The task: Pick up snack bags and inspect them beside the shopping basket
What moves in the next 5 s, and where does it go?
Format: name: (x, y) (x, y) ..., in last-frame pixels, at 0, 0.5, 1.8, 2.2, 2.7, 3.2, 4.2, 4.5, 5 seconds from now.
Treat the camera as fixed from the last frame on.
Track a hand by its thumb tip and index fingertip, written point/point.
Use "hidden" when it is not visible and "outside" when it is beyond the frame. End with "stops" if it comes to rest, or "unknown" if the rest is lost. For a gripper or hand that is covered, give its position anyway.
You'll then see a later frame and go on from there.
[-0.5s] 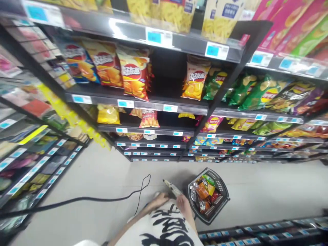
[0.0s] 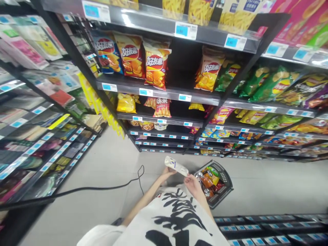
cream snack pouch with blue logo: (176, 166) (177, 176) (183, 163) (183, 165) (183, 163) (181, 162) stops
left hand: (177, 172)/(175, 166) (180, 181)/(178, 165) (180, 181)/(179, 169) (180, 180)/(178, 168) (177, 175)/(177, 165) (175, 172)/(175, 162) (172, 170)/(173, 162) (174, 171)/(174, 163) (174, 172)/(173, 164)
right hand: (187, 177)/(189, 175) (191, 187)/(192, 186) (181, 179)/(177, 181) (181, 179)/(177, 186) (180, 178)/(175, 180) (179, 176)/(175, 180) stops

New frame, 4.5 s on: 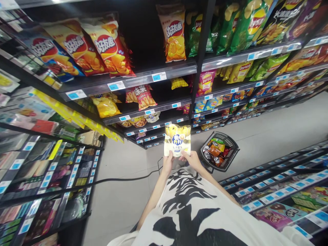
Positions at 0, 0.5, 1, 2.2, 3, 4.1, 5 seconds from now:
left hand: (173, 151)/(173, 144) (175, 151)/(173, 146) (178, 153)/(173, 146) stops

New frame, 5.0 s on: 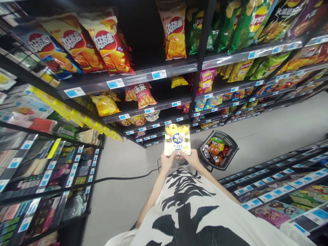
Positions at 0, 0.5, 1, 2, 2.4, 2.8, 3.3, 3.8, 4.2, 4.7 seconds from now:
cream snack pouch with blue logo: (177, 139) (178, 141) (188, 143) stops
left hand: (177, 151)/(172, 146) (176, 152)/(174, 146) (185, 160)/(190, 159) (187, 161)/(190, 161) stops
right hand: (180, 153)/(181, 156) (184, 147)/(186, 141) (196, 143)/(186, 140) stops

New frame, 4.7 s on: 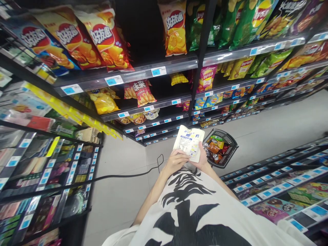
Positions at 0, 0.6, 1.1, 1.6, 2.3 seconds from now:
cream snack pouch with blue logo: (188, 143) (187, 143) (182, 145) (178, 146) (185, 148)
left hand: (187, 160)/(190, 160) (186, 159)/(190, 155) (180, 155)/(178, 144) (175, 152)/(175, 147) (182, 158)/(181, 150)
right hand: (197, 142)/(185, 140) (195, 141)/(184, 140) (190, 151)/(178, 145) (190, 142)/(188, 139) (191, 140)/(191, 139)

